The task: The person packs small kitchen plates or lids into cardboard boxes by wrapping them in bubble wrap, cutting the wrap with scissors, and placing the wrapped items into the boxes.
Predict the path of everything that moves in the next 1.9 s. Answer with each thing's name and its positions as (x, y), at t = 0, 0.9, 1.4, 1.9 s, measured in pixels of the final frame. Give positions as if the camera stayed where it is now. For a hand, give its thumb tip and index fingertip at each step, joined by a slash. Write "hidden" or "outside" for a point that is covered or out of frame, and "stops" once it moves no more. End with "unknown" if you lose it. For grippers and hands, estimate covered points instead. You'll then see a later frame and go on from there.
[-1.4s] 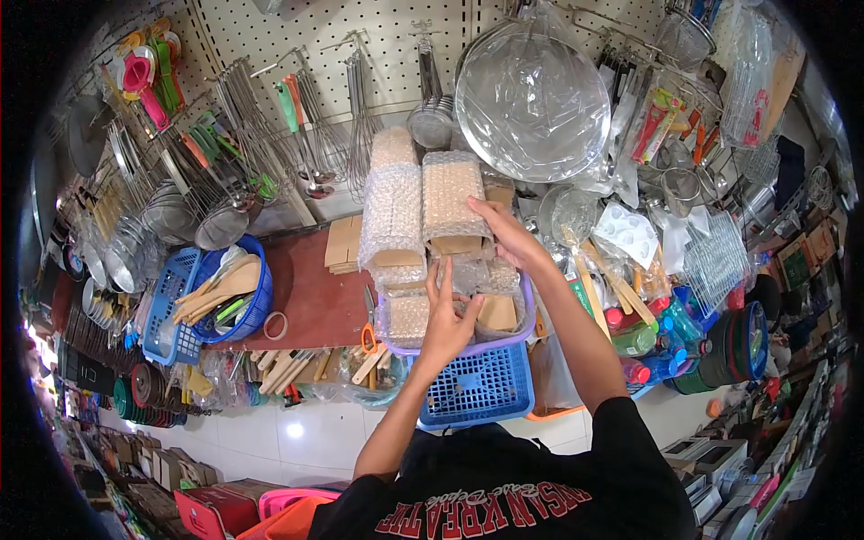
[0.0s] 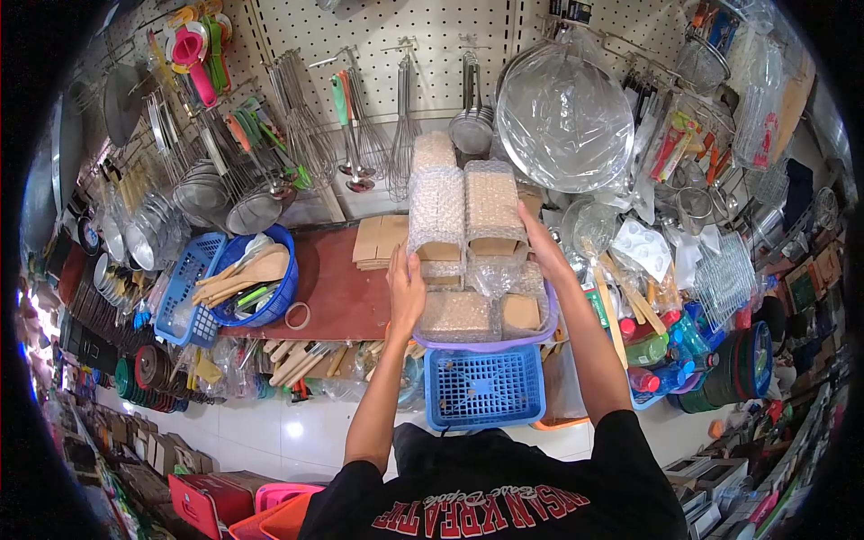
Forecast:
orange-handled scissors: hidden (377, 308) (395, 330) (395, 330)
left hand: (411, 254)/(408, 239) (358, 294)/(370, 288) (352, 260)/(351, 254) (360, 257)/(363, 258)
right hand: (519, 204)/(509, 209) (372, 308)/(367, 307) (374, 272)/(387, 255) (373, 265)/(389, 251)

